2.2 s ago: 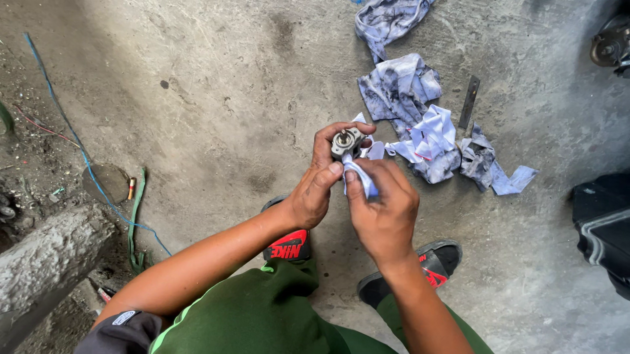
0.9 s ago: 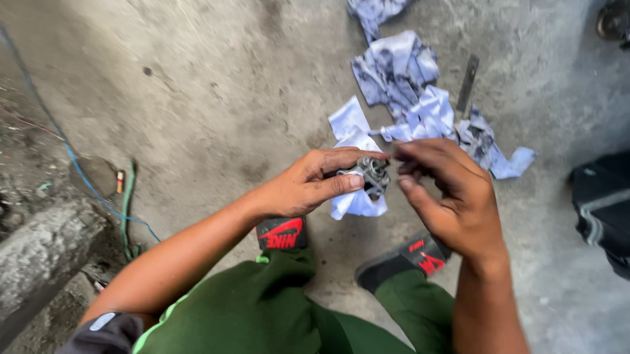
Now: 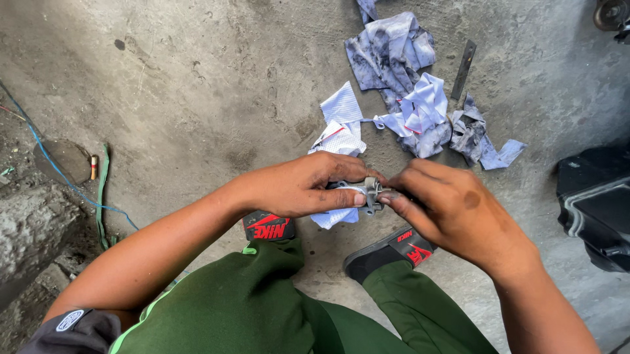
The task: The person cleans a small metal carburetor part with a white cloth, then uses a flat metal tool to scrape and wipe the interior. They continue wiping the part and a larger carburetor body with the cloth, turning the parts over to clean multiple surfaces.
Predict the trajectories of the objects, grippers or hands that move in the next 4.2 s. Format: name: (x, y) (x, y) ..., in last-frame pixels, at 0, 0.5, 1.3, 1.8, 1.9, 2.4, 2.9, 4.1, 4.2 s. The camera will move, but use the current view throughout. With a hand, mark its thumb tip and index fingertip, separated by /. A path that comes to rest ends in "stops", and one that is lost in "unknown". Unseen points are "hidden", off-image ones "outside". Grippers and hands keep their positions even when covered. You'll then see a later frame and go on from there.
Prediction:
small metal carburetor part: (362, 194) (360, 191) (363, 199) (361, 189) (363, 189) (364, 192) (374, 167) (366, 135) (367, 135)
white cloth with red stripe: (337, 148) (337, 142) (333, 151) (335, 142) (335, 142) (334, 146) (339, 144) (414, 161) (414, 160)
left hand: (361, 202)/(384, 185) (359, 199)/(385, 180) (360, 204)/(388, 190) (359, 194)/(383, 177) (359, 195)/(384, 174) (358, 196)/(384, 182) (363, 186)/(388, 142) (338, 121)/(377, 96) (340, 125)/(378, 97)
right hand: (391, 205)/(396, 188) (392, 200)/(390, 185) (378, 201)/(396, 191) (386, 196)/(388, 179) (385, 195)/(391, 181) (387, 198)/(394, 185) (396, 169)/(409, 150) (449, 144)/(429, 116) (446, 139)/(425, 117)

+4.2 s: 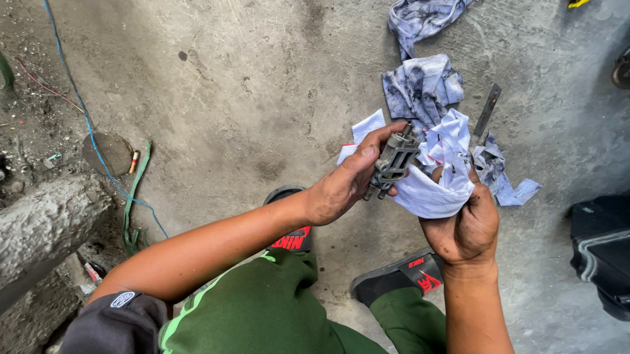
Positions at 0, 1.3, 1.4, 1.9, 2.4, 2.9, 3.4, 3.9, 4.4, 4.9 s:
small metal carburetor part: (394, 160) (393, 169) (392, 164) (362, 144) (376, 158) (380, 161) (370, 152) (379, 167) (381, 161) (377, 159)
white cloth with red stripe: (433, 189) (504, 171) (490, 187) (399, 175) (443, 174) (415, 196) (408, 186) (443, 196) (421, 207) (413, 165)
left hand: (371, 148)/(406, 126) (352, 132)/(408, 137) (353, 136)/(400, 130) (348, 131)/(367, 115) (356, 136)/(388, 129) (360, 142)/(390, 134) (354, 134)/(379, 124) (360, 140)/(395, 138) (391, 180)/(393, 143) (399, 184)/(388, 145)
right hand: (466, 172)/(448, 149) (545, 205)/(540, 169) (453, 195)/(475, 169) (410, 188)/(406, 159) (458, 190)/(461, 193) (433, 201)/(436, 185) (413, 192)/(415, 173) (496, 212)/(514, 210) (433, 198)/(453, 189) (414, 192)/(432, 173)

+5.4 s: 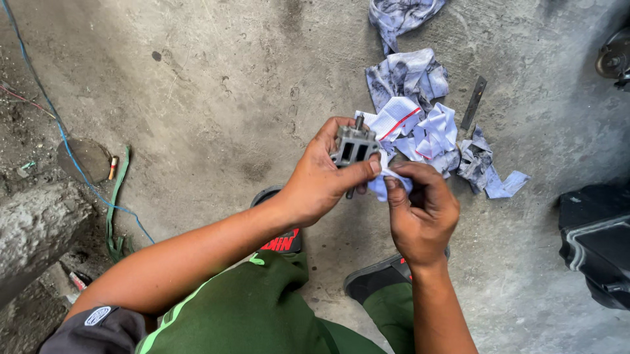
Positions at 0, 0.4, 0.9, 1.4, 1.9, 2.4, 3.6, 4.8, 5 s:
small metal carburetor part: (354, 149) (362, 150) (355, 147) (356, 172) (370, 181) (459, 164) (399, 174) (408, 181) (437, 193)
white cloth with red stripe: (390, 179) (374, 185) (382, 169) (382, 177) (403, 134) (405, 212) (417, 205) (485, 149) (490, 193)
left hand: (375, 162)/(366, 132) (328, 129)/(365, 123) (323, 121)/(362, 128) (337, 117)/(386, 151) (363, 110)/(403, 163) (455, 217)/(447, 98) (388, 213)/(396, 134) (370, 143)/(436, 143) (415, 156)/(456, 163)
right hand: (391, 179)/(400, 170) (366, 185)/(373, 173) (359, 187)/(355, 165) (369, 198)/(363, 180) (399, 212)/(386, 187) (407, 169)/(396, 154) (403, 171)/(380, 177) (502, 175)/(503, 145) (503, 186)/(492, 157)

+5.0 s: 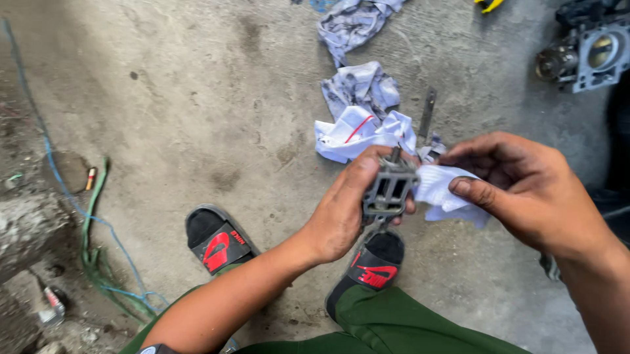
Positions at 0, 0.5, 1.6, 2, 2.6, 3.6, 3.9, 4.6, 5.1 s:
small metal carburetor part: (390, 190) (370, 175) (387, 177) (385, 177) (385, 179) (387, 188) (379, 179) (387, 181) (382, 182)
white cloth with red stripe: (448, 192) (451, 168) (410, 139) (414, 163) (409, 152) (406, 150) (401, 152) (404, 199) (393, 171)
left hand: (363, 152)/(408, 162) (354, 145)/(383, 155) (368, 164)/(397, 147) (368, 167)/(395, 146) (371, 172)/(388, 147) (368, 163)/(393, 172) (362, 170)/(377, 175) (366, 161)/(397, 164) (363, 168)/(387, 171)
right hand: (459, 184)/(447, 158) (488, 165)/(482, 168) (410, 201)/(408, 181) (408, 204)/(410, 179) (404, 204)/(407, 185) (414, 214)/(391, 199) (404, 217)/(393, 194) (428, 220)/(420, 202) (408, 220)/(389, 201)

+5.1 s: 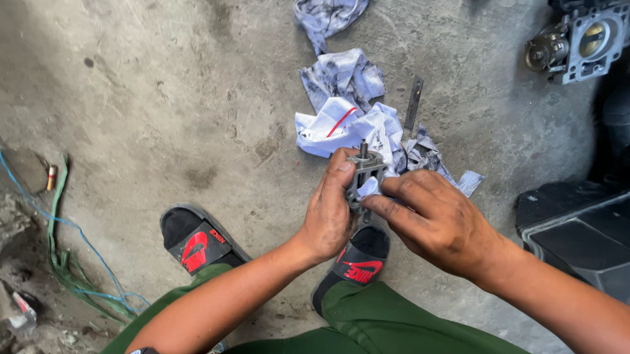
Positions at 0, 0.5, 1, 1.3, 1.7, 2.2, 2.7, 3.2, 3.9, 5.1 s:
small metal carburetor part: (365, 178) (371, 184) (325, 144) (306, 135) (299, 130) (301, 139) (316, 150) (346, 168) (373, 178) (476, 155)
white cloth with red stripe: (377, 167) (371, 186) (468, 204) (442, 212) (386, 190) (401, 191) (409, 163) (375, 152) (409, 184) (329, 177)
left hand: (346, 164)/(371, 166) (345, 161)/(371, 169) (302, 120)/(334, 118) (286, 98)/(314, 101) (283, 97)/(305, 99) (272, 113)/(305, 107) (302, 126)/(315, 121) (315, 154)/(347, 145) (332, 153)/(367, 152) (295, 150)/(283, 154)
right hand: (392, 217)/(372, 199) (399, 209)/(380, 196) (621, 213)/(587, 171) (453, 244)/(414, 251) (420, 239)/(412, 221) (334, 174)/(342, 154) (413, 190)/(423, 194) (326, 215)/(343, 163) (366, 216)/(396, 181) (509, 126)/(461, 110)

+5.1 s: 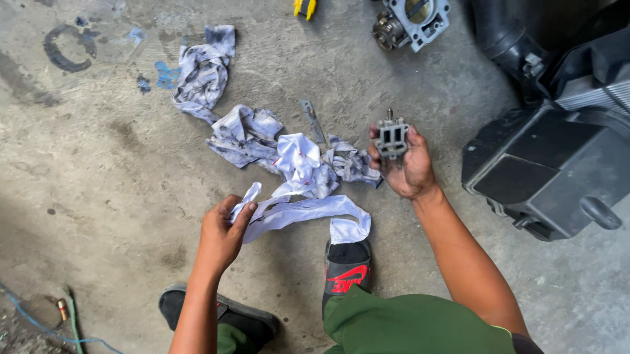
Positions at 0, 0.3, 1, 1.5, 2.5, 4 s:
small metal carburetor part: (392, 140) (407, 95) (415, 84) stops
white cloth with red stripe: (295, 210) (297, 211) (303, 226) (221, 237) (320, 198) (416, 5)
large metal carburetor body: (411, 20) (411, 20) (411, 20) (411, 20) (411, 20) outside
left hand: (253, 202)/(248, 209) (261, 212)/(240, 202) (276, 246)/(270, 230) (188, 210)/(205, 193) (304, 215)/(315, 196) (239, 152)/(246, 142)
right hand: (408, 102)/(365, 106) (402, 68)/(404, 53) (417, 55)/(424, 52) (286, 276)/(281, 252) (312, 205)/(296, 176) (387, 26)/outside

